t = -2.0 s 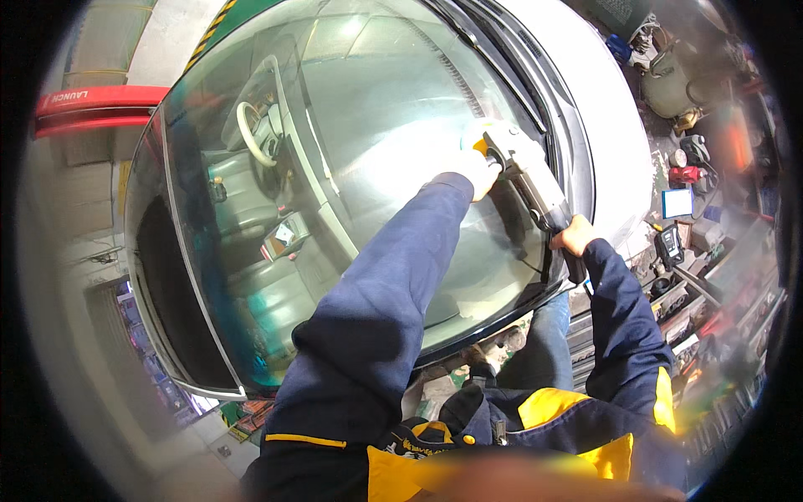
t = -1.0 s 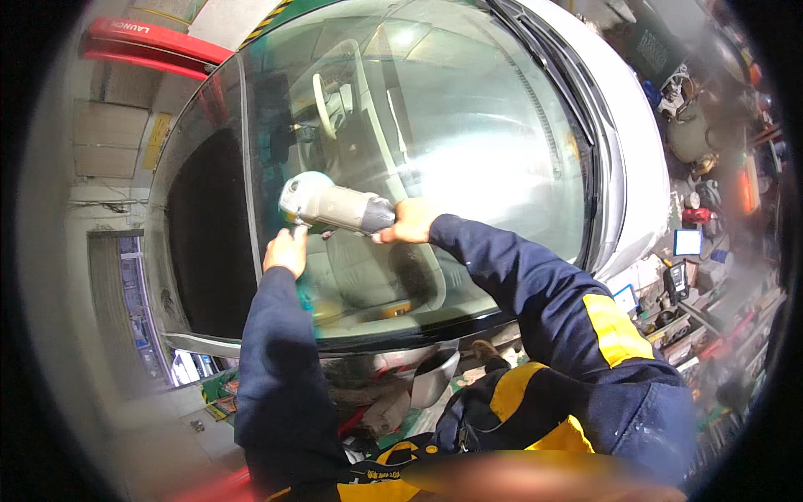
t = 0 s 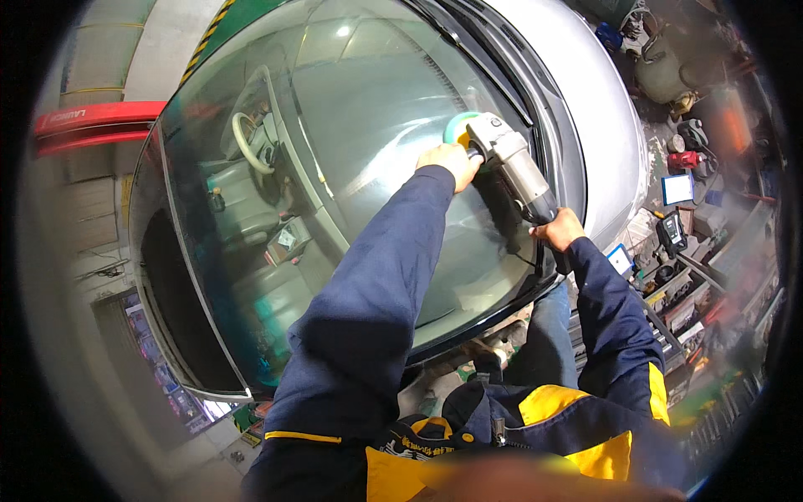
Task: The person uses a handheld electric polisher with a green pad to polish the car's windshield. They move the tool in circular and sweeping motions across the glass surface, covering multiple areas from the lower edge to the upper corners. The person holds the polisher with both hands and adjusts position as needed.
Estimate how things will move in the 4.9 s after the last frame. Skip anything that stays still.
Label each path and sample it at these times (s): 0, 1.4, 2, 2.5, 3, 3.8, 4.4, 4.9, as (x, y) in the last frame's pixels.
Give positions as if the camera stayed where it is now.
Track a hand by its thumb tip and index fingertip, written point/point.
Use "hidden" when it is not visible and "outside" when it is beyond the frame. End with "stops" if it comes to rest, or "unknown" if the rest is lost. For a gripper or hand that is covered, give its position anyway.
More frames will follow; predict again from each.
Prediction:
electric polisher with green pad: (517, 167) (406, 206) (512, 211) (335, 288) (369, 301) (491, 273) (290, 352) (448, 324)
left hand: (479, 158)/(457, 163) (365, 221)/(347, 221) (476, 204)/(458, 206) (300, 309)/(291, 311) (335, 325)/(322, 325) (452, 284)/(433, 283) (270, 369)/(265, 370) (408, 343)/(386, 339)
right hand: (529, 232)/(543, 224) (460, 263)/(471, 251) (533, 279)/(543, 265) (400, 322)/(409, 305) (436, 336)/(440, 324) (519, 332)/(525, 320) (350, 370)/(356, 358) (486, 369)/(491, 352)

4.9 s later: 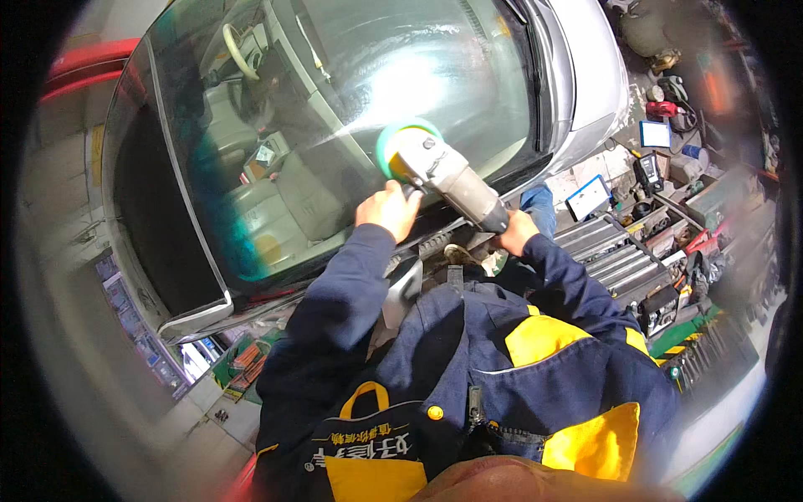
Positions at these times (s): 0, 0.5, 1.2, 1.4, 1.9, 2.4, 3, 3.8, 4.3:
electric polisher with green pad: (455, 181) (480, 183) (449, 203) (496, 182) (532, 144) (535, 142) (532, 172) (523, 49) (526, 140)
left hand: (419, 192)/(392, 196) (446, 193)/(422, 195) (411, 213)/(385, 213) (465, 177)/(437, 170) (507, 124)/(481, 116) (507, 129)/(485, 122) (513, 155)/(490, 142) (491, 28)/(473, 28) (503, 115)/(492, 95)
right hand: (494, 238)/(497, 223) (507, 246)/(511, 231) (480, 258)/(483, 238) (500, 247)/(507, 234) (544, 190)/(531, 201) (551, 197)/(538, 199) (528, 231)/(532, 219) (537, 101)/(546, 106) (523, 203)/(530, 198)

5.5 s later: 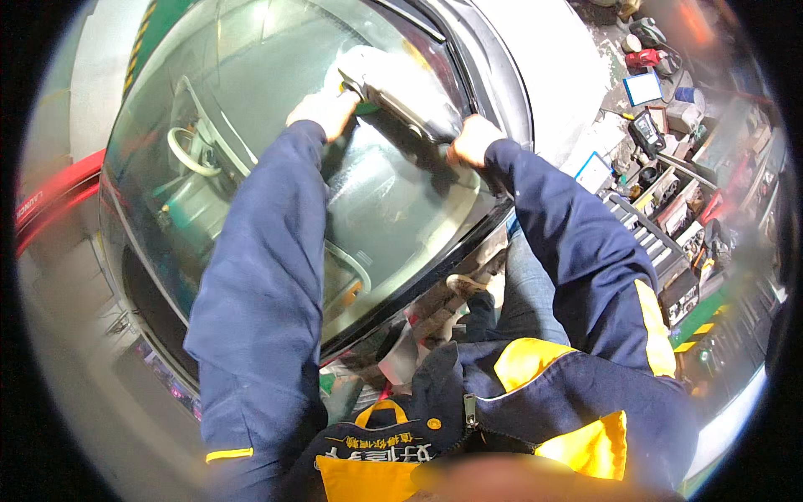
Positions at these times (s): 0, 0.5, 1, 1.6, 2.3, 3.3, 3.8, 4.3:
electric polisher with green pad: (401, 95) (446, 222) (427, 175) (362, 116) (430, 256) (342, 149) (409, 267) (349, 186)
left hand: (354, 100)/(345, 103) (405, 229)/(385, 213) (381, 187)/(356, 186) (319, 128)/(306, 130) (386, 274)/(362, 267) (304, 172)/(290, 171) (369, 291)/(348, 287) (305, 210)/(291, 216)
right hand: (451, 159)/(464, 151) (478, 286)/(492, 270) (474, 240)/(486, 229) (424, 174)/(437, 167) (471, 307)/(481, 292) (408, 202)/(417, 186) (463, 309)/(469, 292) (419, 233)/(431, 215)

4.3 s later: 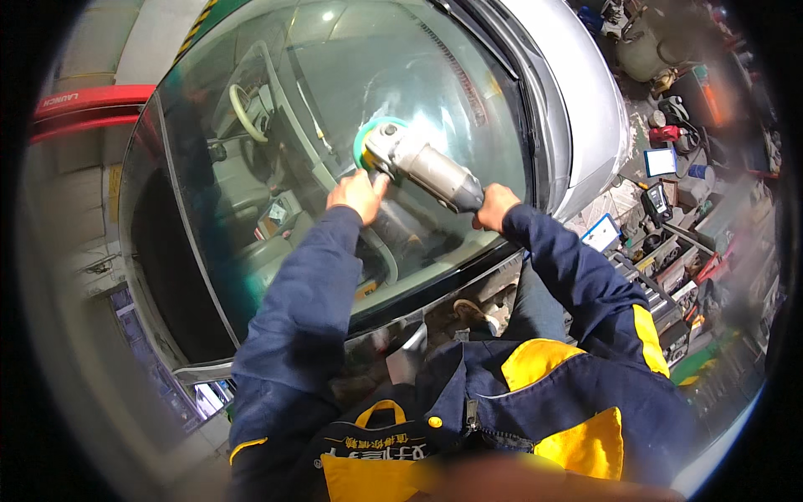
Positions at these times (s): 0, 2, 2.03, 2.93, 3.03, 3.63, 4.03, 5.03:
electric polisher with green pad: (428, 167) (375, 133) (374, 126) (389, 275) (372, 262) (331, 191) (293, 296) (459, 86)
left hand: (385, 176)/(362, 182) (336, 153)/(318, 161) (335, 144)/(318, 153) (354, 302)/(337, 305) (339, 291)/(324, 295) (296, 223)/(291, 234) (280, 326)/(276, 335) (419, 81)/(400, 89)
right hand: (477, 223)/(487, 212) (431, 193)/(440, 184) (430, 185)/(437, 178) (451, 302)/(454, 289) (439, 290)/(444, 276) (406, 225)/(413, 209) (355, 306)/(366, 287) (489, 141)/(497, 142)

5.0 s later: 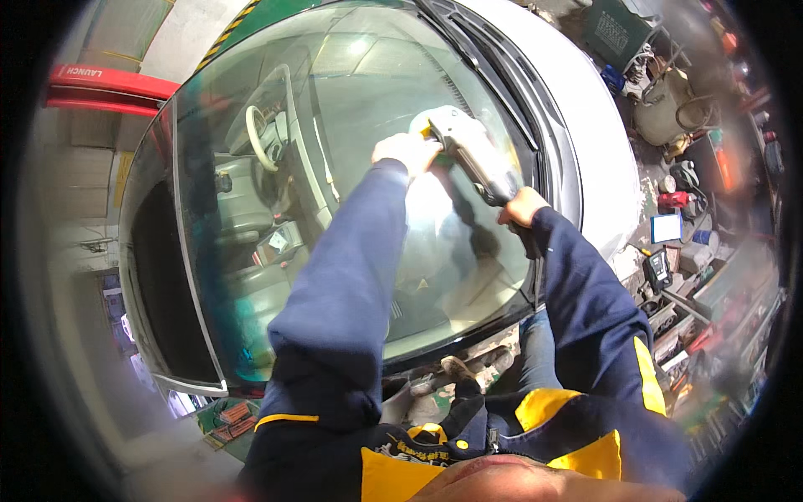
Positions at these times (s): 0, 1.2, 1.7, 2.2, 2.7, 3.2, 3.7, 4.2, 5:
electric polisher with green pad: (478, 157) (340, 156) (479, 121) (439, 143) (271, 252) (398, 180) (488, 177) (277, 249) (438, 175)
left hand: (437, 148)/(417, 151) (284, 198)/(264, 194) (291, 342)/(269, 332) (296, 340)/(272, 331) (297, 339)/(273, 331) (294, 337)/(272, 329) (293, 347)/(273, 336) (293, 381)/(270, 377) (291, 382)/(269, 380)
right hand: (500, 219)/(508, 219) (393, 207)/(400, 199) (491, 178)/(498, 180) (447, 209)/(457, 208) (325, 297)/(340, 284) (425, 248)/(442, 245) (486, 240)/(491, 241) (329, 304)/(341, 287) (449, 242)/(459, 239)

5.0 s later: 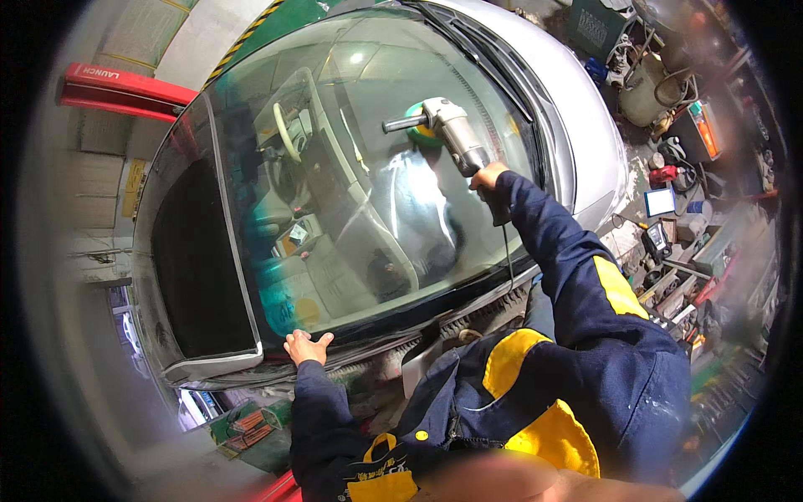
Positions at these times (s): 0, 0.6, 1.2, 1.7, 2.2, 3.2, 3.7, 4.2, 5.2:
electric polisher with green pad: (457, 136) (479, 114) (331, 189) (403, 167) (513, 147) (314, 249) (411, 203) (530, 172) (298, 282)
right hand: (470, 186)/(477, 187) (481, 157)/(485, 158) (379, 230)/(387, 223) (440, 218)/(449, 214) (520, 195)/(523, 197) (369, 277)/(377, 267) (452, 250)/(462, 241) (532, 223)/(536, 222) (353, 302)/(360, 292)

